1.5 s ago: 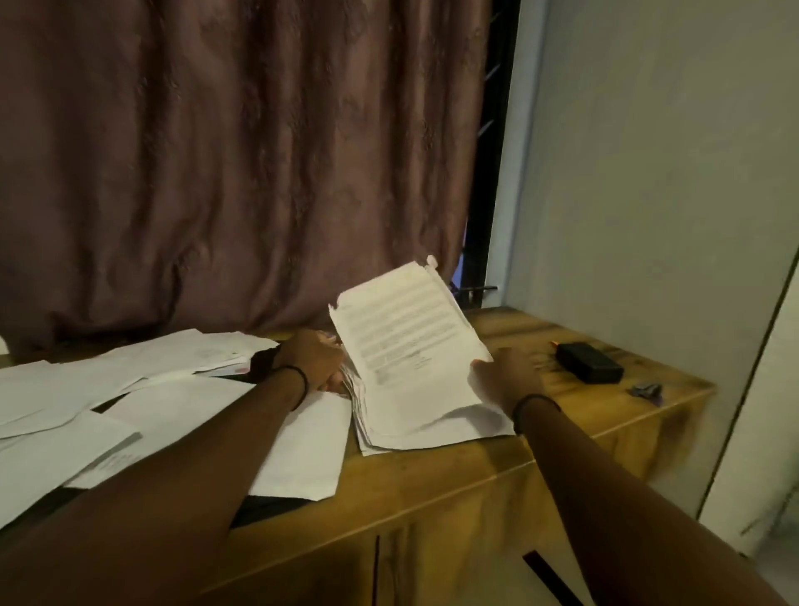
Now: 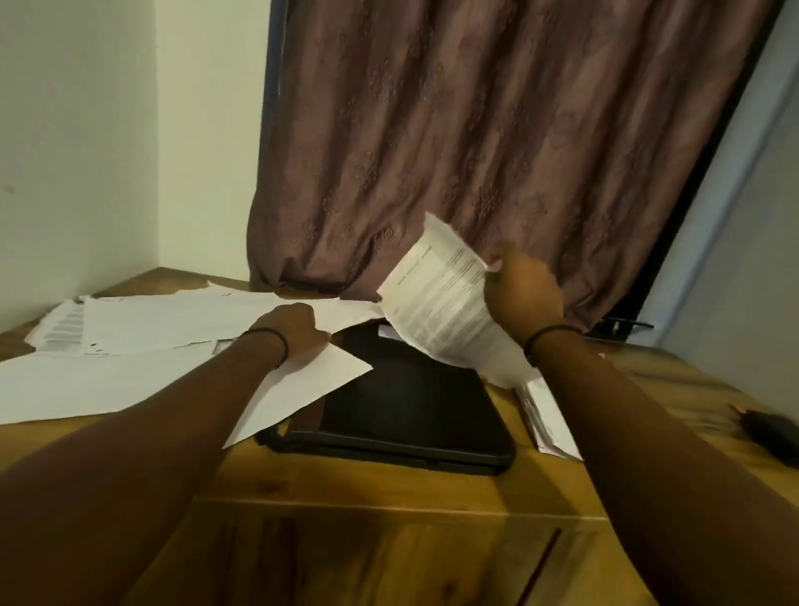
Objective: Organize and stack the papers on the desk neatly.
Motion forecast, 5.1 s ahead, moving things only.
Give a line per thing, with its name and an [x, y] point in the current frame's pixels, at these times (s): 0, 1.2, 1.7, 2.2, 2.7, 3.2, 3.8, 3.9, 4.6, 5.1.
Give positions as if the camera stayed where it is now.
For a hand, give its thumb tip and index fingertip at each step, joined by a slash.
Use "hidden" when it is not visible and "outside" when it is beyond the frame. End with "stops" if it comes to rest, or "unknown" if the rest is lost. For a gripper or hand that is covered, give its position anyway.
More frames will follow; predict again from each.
printed white sheet: [443, 306] [564, 402] [592, 405] [592, 405] [592, 405] hidden hidden hidden hidden hidden
printed white sheet: [297, 381] [238, 363] [238, 363] [265, 386] [478, 303] [586, 407] [578, 398] stops
printed white sheet: [94, 381] [94, 381] [94, 381] [94, 381] [94, 381] [94, 381] [94, 381] [94, 381] [74, 395] [26, 379]
left hand: [328, 330]/[307, 321] [540, 357]/[525, 357] [442, 293]/[425, 294] [256, 300]/[235, 303] [444, 304]/[426, 299] [547, 379]/[532, 365] [437, 329]/[416, 307] [378, 322]/[357, 296] [231, 364]/[182, 338] [222, 300]/[212, 290]
right hand: [497, 268]/[492, 262] [594, 378]/[596, 367] [494, 351]/[508, 371] [320, 353]/[335, 353] [568, 287]/[566, 287] [656, 416]/[666, 419] [511, 358]/[517, 364] [452, 344]/[457, 351] [329, 338]/[344, 345] [337, 347]/[347, 355]

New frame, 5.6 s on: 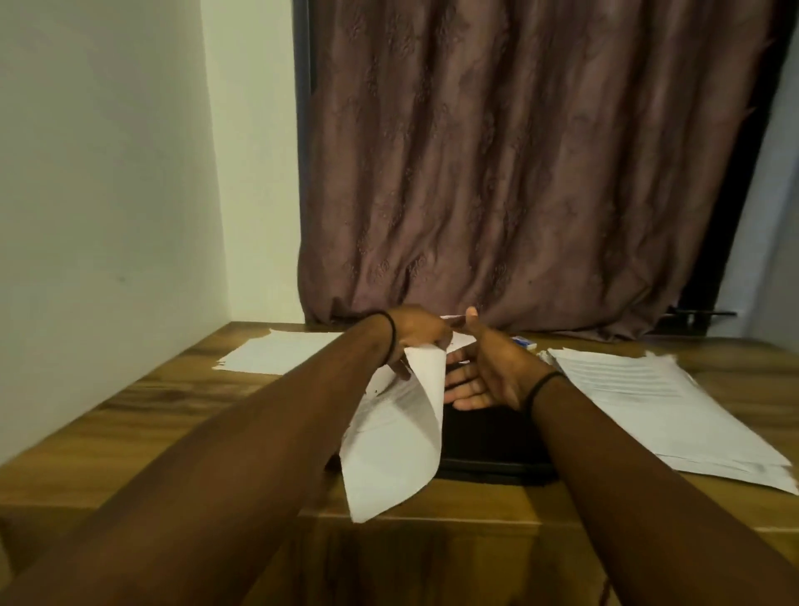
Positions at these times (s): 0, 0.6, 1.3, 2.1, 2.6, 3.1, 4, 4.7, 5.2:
stack of printed papers: [655, 412] [655, 412] [655, 412] [655, 412] [655, 412] [655, 412] [655, 412] [655, 405] [681, 332]
printed white sheet: [393, 437] [513, 415] [644, 408] [639, 413] [639, 413] [639, 413] hidden hidden hidden
printed white sheet: hidden [344, 362] [359, 359] [473, 311] [458, 294] [485, 333] [656, 378] hidden hidden
left hand: [446, 348]/[442, 352] [444, 381]/[406, 358] [418, 354]/[410, 338] [439, 281]/[437, 287] [380, 271]/[329, 267] [426, 278]/[428, 273] [596, 343]/[577, 356] [610, 361]/[608, 353] [652, 268]/[639, 260]
right hand: [465, 310]/[440, 369] [550, 378]/[556, 375] [706, 373]/[716, 380] [501, 318]/[511, 289] [520, 270]/[513, 285] [544, 343]/[548, 351] [716, 379]/[722, 403] [697, 371]/[697, 376] [750, 281]/[746, 271]

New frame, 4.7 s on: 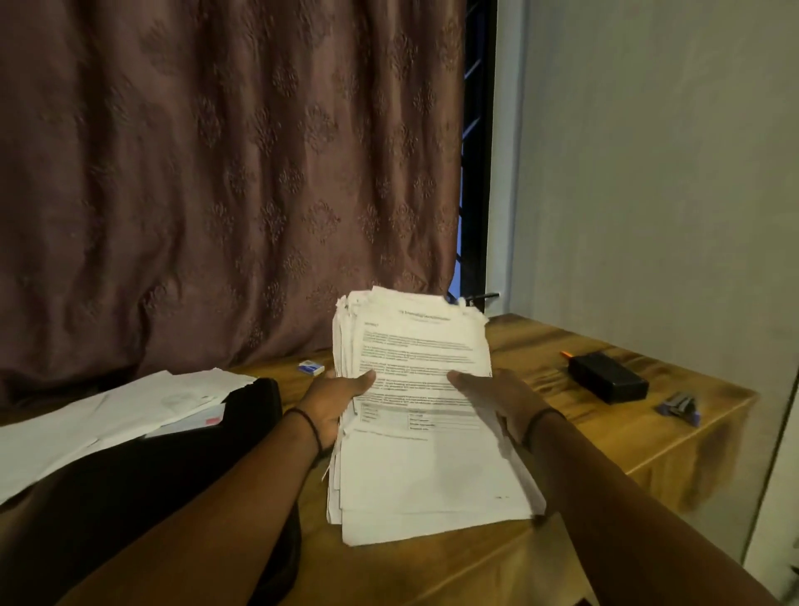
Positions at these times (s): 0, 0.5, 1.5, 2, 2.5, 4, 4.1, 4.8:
stack of printed papers: [422, 419] [406, 354] [404, 338] [333, 365] outside outside stops
printed sheet with ragged top: [50, 444] [50, 444] [50, 444] [50, 444] [50, 444] [50, 444] [50, 444] outside
left hand: [376, 382]/[378, 371] [362, 287]/[362, 275] [370, 293]/[347, 278] [295, 338]/[291, 323] outside [124, 430]/[98, 403] [119, 428]/[96, 405] [88, 444]/[53, 438]
right hand: [448, 376]/[451, 380] [453, 289]/[456, 276] [462, 333]/[464, 334] [384, 347]/[388, 340] outside [168, 399]/[175, 412] [173, 400]/[177, 413] [155, 412]/[159, 427]

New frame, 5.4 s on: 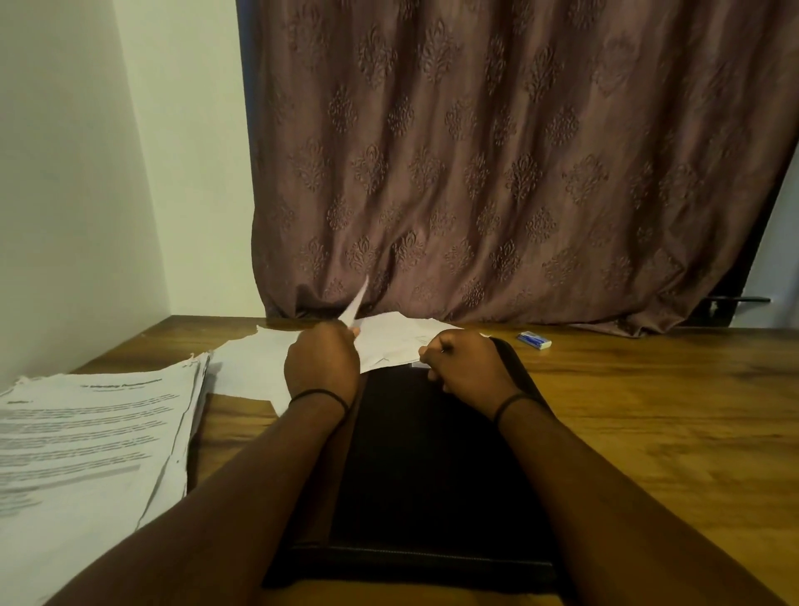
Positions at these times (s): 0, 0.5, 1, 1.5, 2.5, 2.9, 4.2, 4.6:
printed sheet with ragged top: [275, 362] [419, 289] [396, 342] [411, 376] [252, 356] [16, 465] [41, 451] [41, 451]
printed sheet with punched hole: [280, 407] [280, 407] [280, 407] [280, 407] [280, 407] [280, 407] [316, 354] [352, 351]
left hand: [349, 322]/[337, 328] [346, 298]/[356, 293] [263, 287]/[335, 292] [285, 295]/[357, 326] [200, 327]/[186, 328] outside [327, 370]/[332, 361] [349, 356]/[347, 350]
right hand: [422, 344]/[425, 363] [462, 284]/[434, 298] [447, 319]/[447, 308] [466, 335]/[467, 338] [346, 325]/[359, 340] [134, 401]/[198, 380] [393, 369]/[406, 387] [392, 372]/[406, 391]

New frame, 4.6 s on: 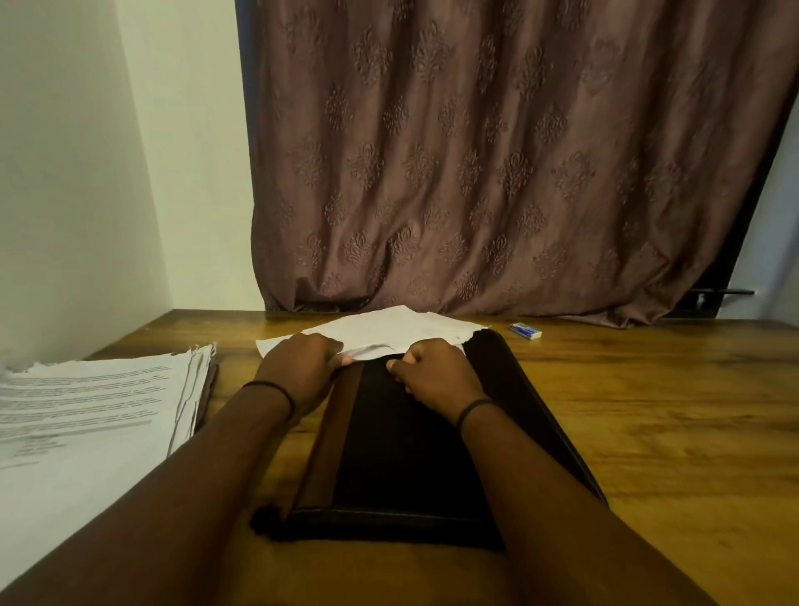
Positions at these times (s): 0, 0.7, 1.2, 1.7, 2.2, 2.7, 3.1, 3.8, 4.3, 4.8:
printed sheet with punched hole: [350, 337] [353, 294] [362, 346] [363, 369] [363, 371] [339, 349] [204, 371] [142, 445] [79, 435] [79, 435]
printed sheet with notched corners: [431, 329] [431, 329] [431, 329] [431, 329] [431, 329] [431, 329] [431, 329] [431, 329] [431, 329] [414, 332]
left hand: [346, 344]/[344, 339] [289, 275]/[302, 299] [318, 329]/[327, 335] [312, 332]/[330, 345] [312, 351]/[326, 348] [281, 312]/[284, 312] [96, 336]/[60, 331] outside [252, 354]/[246, 354] [401, 364]/[397, 331]
right hand: [387, 359]/[400, 377] [418, 308]/[441, 306] [408, 334]/[442, 301] [416, 371]/[414, 309] [426, 353]/[431, 349] [398, 327]/[403, 349] [241, 338]/[262, 363] [151, 404]/[198, 384] [360, 346]/[366, 338] [408, 360]/[415, 358]

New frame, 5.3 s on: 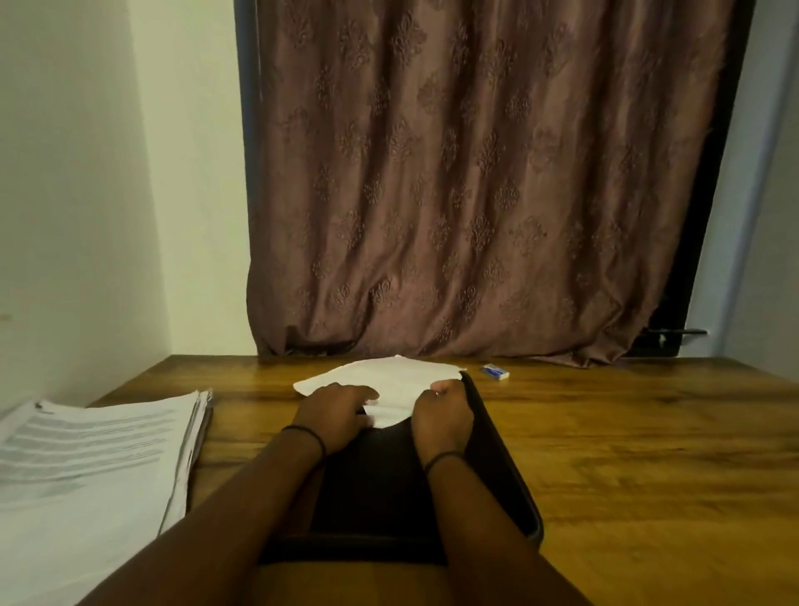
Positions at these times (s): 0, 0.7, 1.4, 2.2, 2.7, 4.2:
stack of printed papers: [87, 487] [87, 487] [87, 487] [124, 489] [152, 383] [133, 375]
printed sheet with notched corners: [385, 385] [349, 311] outside hidden hidden hidden
left hand: [374, 412]/[379, 389] [289, 313]/[298, 303] outside [84, 454]/[67, 458] [92, 322]/[111, 305] [76, 305]/[68, 296]
right hand: [436, 391]/[441, 385] [382, 357]/[374, 374] [159, 440]/[175, 430] [190, 442]/[198, 439] [212, 334]/[226, 315] [200, 344]/[214, 331]

